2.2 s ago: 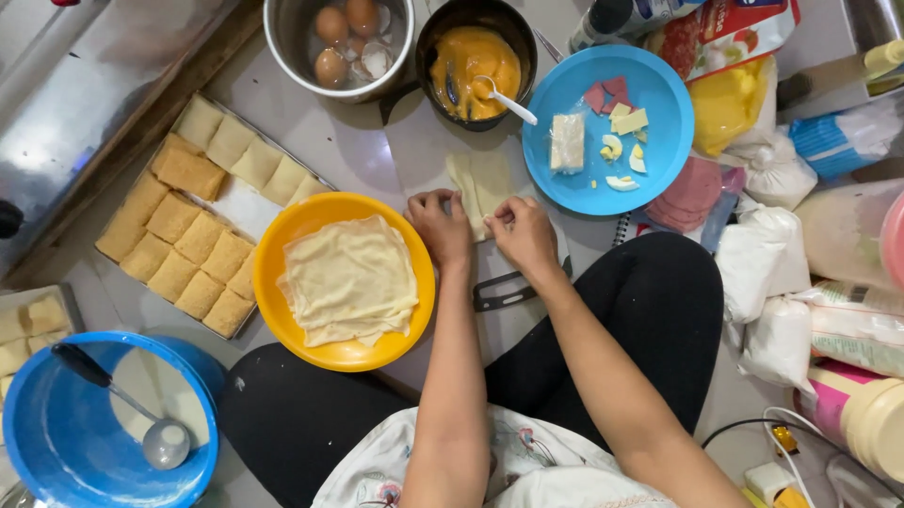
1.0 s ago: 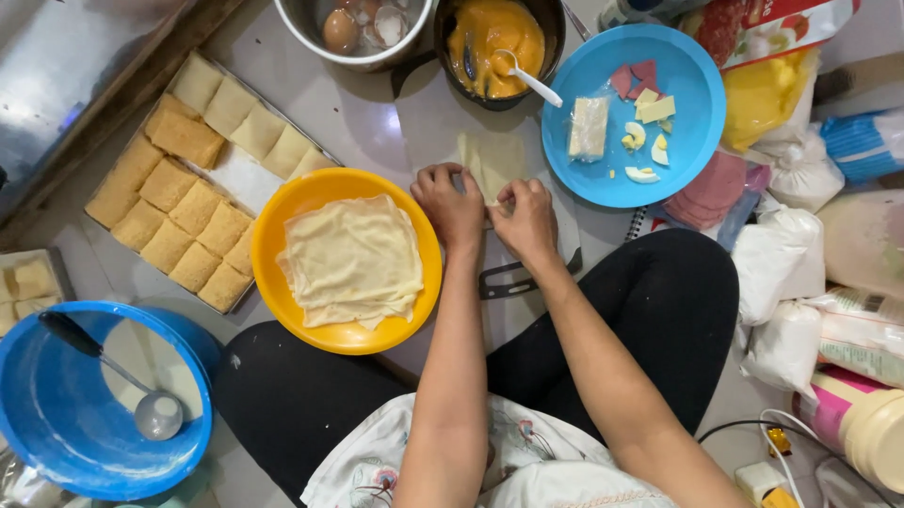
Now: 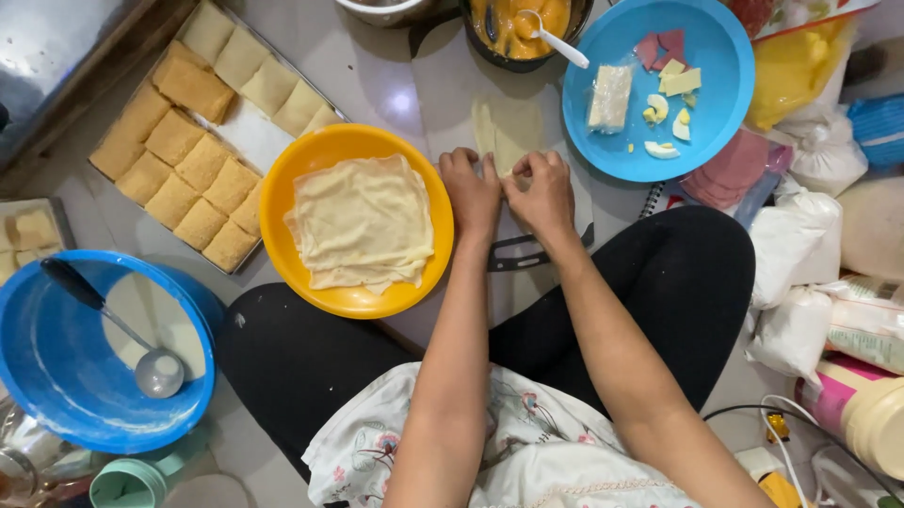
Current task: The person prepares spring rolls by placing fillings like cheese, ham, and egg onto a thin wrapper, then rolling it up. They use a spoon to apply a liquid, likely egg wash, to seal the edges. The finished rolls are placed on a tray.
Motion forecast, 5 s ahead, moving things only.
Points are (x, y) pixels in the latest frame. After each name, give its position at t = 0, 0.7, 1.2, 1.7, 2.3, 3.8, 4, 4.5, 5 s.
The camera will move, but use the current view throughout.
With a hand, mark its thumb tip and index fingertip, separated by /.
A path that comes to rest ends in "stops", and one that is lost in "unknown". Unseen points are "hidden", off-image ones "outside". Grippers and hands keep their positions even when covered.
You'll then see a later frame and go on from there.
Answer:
left hand: (488, 157)/(475, 159) (478, 148)/(465, 142) (475, 87)/(482, 94) (488, 94)/(490, 89) (467, 97)/(472, 89) (472, 124)/(468, 120) (472, 122)/(470, 115) (495, 125)/(493, 102) (529, 128)/(543, 131)
right hand: (506, 183)/(518, 176) (502, 193)/(503, 198) (501, 193)/(504, 194) (501, 192)/(503, 199) (506, 161)/(516, 163) (494, 150)/(513, 143) (495, 149)/(505, 135) (559, 184)/(561, 182) (535, 186)/(544, 180)

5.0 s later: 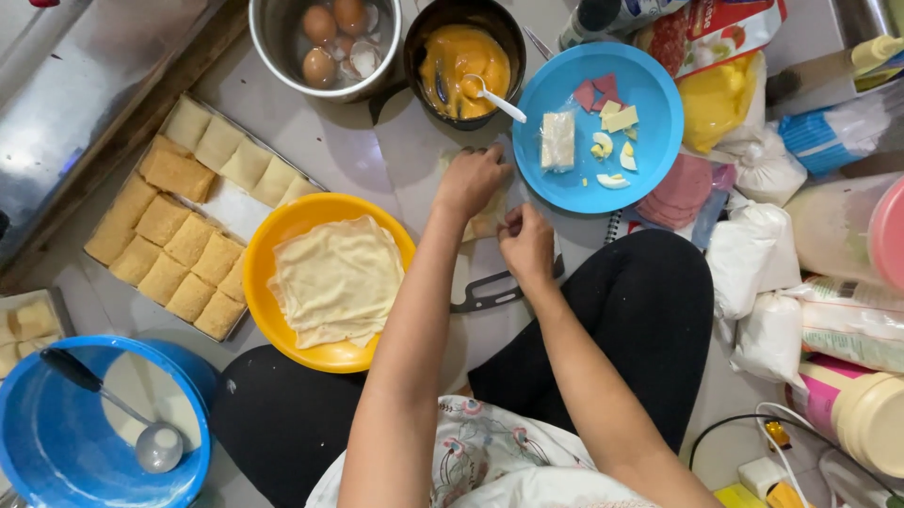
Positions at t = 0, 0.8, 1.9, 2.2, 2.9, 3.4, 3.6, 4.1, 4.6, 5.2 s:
pale filled spring roll: (480, 206) (471, 202) (467, 197) stops
left hand: (492, 176)/(504, 177) (468, 168)/(460, 150) (446, 215)/(449, 199) (472, 261)/(466, 219) (450, 239)/(441, 208) (445, 206)/(439, 208) (453, 195)/(435, 198) (444, 191)/(427, 183) (469, 252)/(470, 221) (460, 221)/(453, 206)
right hand: (502, 229)/(510, 223) (482, 241)/(479, 228) (514, 230)/(500, 206) (495, 252)/(473, 215) (493, 241)/(473, 219) (491, 239)/(477, 218) (486, 239)/(475, 217) (483, 237)/(473, 220) (485, 241)/(470, 214) (482, 215)/(474, 198)

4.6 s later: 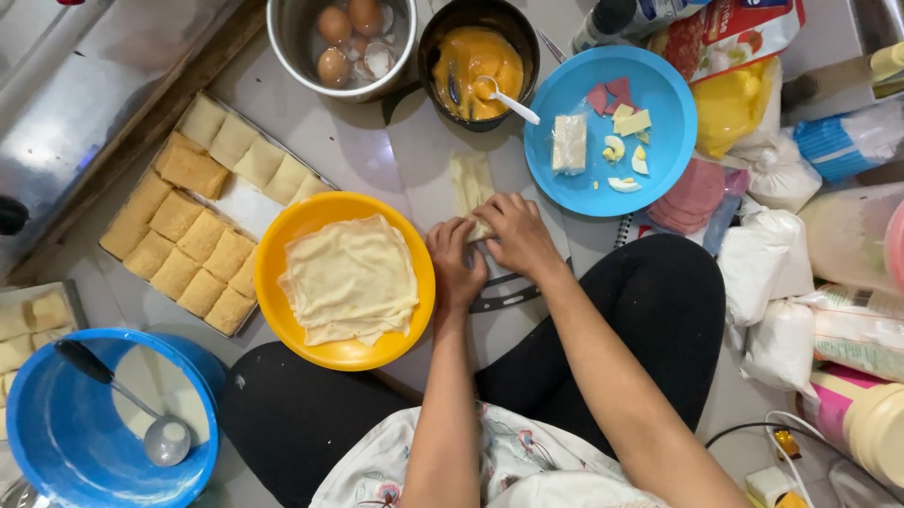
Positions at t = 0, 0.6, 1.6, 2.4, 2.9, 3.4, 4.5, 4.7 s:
left hand: (474, 254)/(475, 223) (465, 223)/(458, 208) (457, 208)/(453, 211) (446, 200)/(445, 201) (449, 198)/(449, 198) (453, 196)/(449, 198) (462, 211)/(460, 208) (476, 212)/(471, 212)
right hand: (490, 243)/(475, 217) (487, 218)/(480, 201) (452, 152)/(452, 149) (460, 143)/(462, 140) (458, 144)/(460, 141) (472, 156)/(469, 146) (486, 168)/(485, 161) (484, 167)/(485, 160)

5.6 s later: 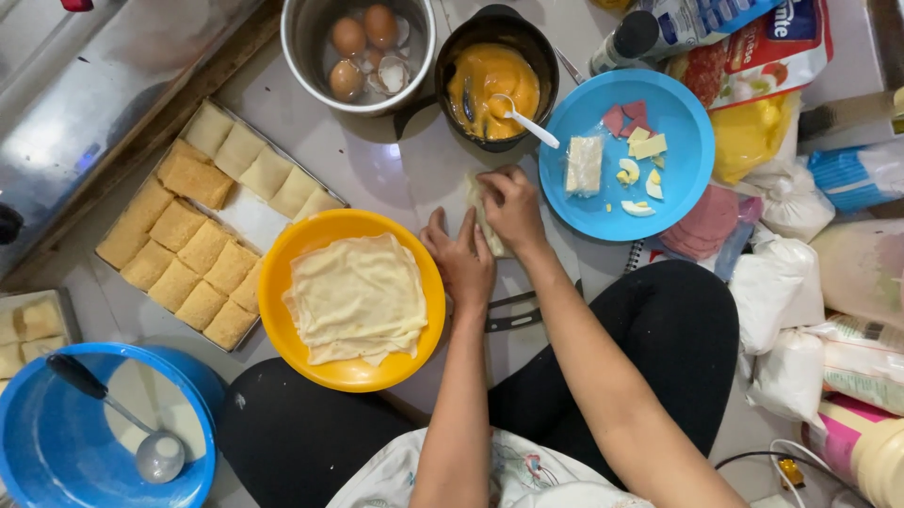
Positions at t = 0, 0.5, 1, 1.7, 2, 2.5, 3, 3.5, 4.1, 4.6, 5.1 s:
pale filled spring roll: (484, 217) (480, 222) (484, 225) (488, 223) (488, 224) (487, 230) (491, 228) (490, 217) (486, 211) (486, 205) (488, 236)
left hand: (475, 228)/(472, 211) (474, 228)/(436, 210) (469, 223)/(456, 224) (495, 279)/(491, 244) (492, 282)/(492, 245) (485, 272)/(486, 241) (484, 247)/(481, 231) (476, 214)/(465, 208) (474, 243)/(474, 202) (479, 218)/(468, 200) (473, 246)/(461, 233)
right hand: (484, 192)/(479, 179) (465, 184)/(466, 168) (468, 186)/(472, 173) (513, 274)/(494, 244) (513, 272)/(493, 244) (512, 265)/(495, 241) (504, 241)/(497, 223) (506, 220)/(506, 202) (504, 226)/(488, 210) (497, 213)/(491, 196) (504, 244)/(500, 225)

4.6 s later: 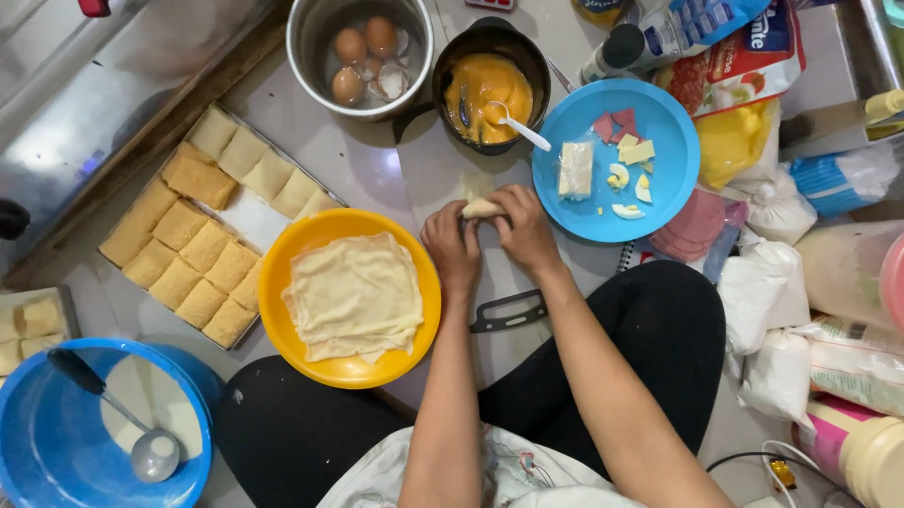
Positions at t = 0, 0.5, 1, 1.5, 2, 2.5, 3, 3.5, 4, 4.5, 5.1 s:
pale filled spring roll: (482, 207) (484, 237) (479, 228) (487, 237) (490, 264) (490, 283) (491, 276) (491, 284) (493, 280) (495, 281) (495, 248)
left hand: (475, 221)/(465, 203) (469, 247)/(458, 234) (482, 242)/(457, 221) (485, 254)/(476, 231) (480, 244)/(473, 240) (472, 270)/(464, 247) (479, 280)/(464, 261) (481, 277)/(475, 266) (492, 286)/(482, 266) (505, 297)/(486, 264) (422, 271)/(406, 248)
right hand: (493, 216)/(487, 199) (499, 245)/(496, 227) (491, 234)/(479, 210) (489, 251)/(483, 229) (498, 240)/(488, 246) (489, 284)/(485, 269) (493, 264)/(488, 251) (498, 267)/(493, 263) (501, 264)/(499, 259) (496, 278)/(500, 258) (494, 249)/(491, 240)

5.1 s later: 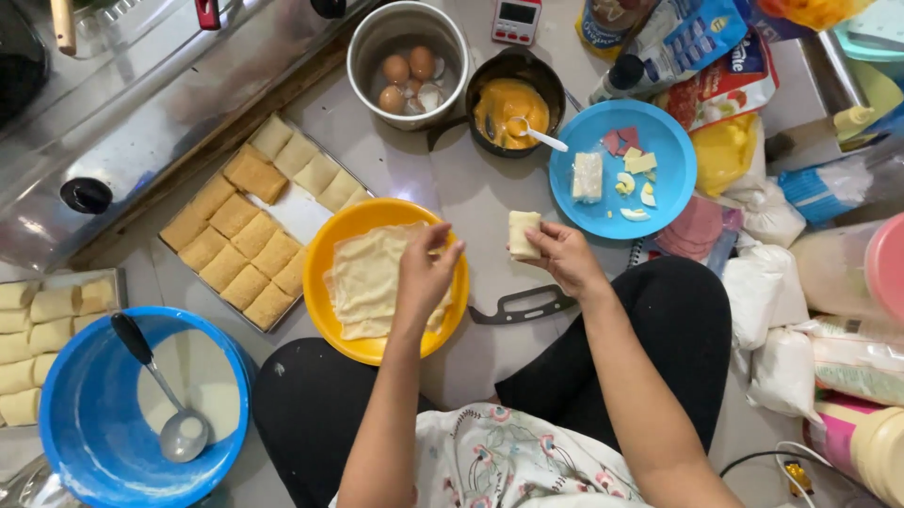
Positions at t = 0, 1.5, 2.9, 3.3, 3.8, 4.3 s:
pale filled spring roll: (524, 234) (353, 174) (304, 220) stops
left hand: (465, 243)/(449, 224) (293, 222)/(293, 211) (309, 226)/(297, 211) (372, 230)/(361, 208) (405, 233)/(401, 232) (384, 267)/(388, 251)
right hand: (525, 232)/(520, 227) (346, 180)/(349, 162) (308, 191)/(298, 183) (403, 196)/(397, 190) (432, 227)/(435, 224) (408, 258)/(412, 259)

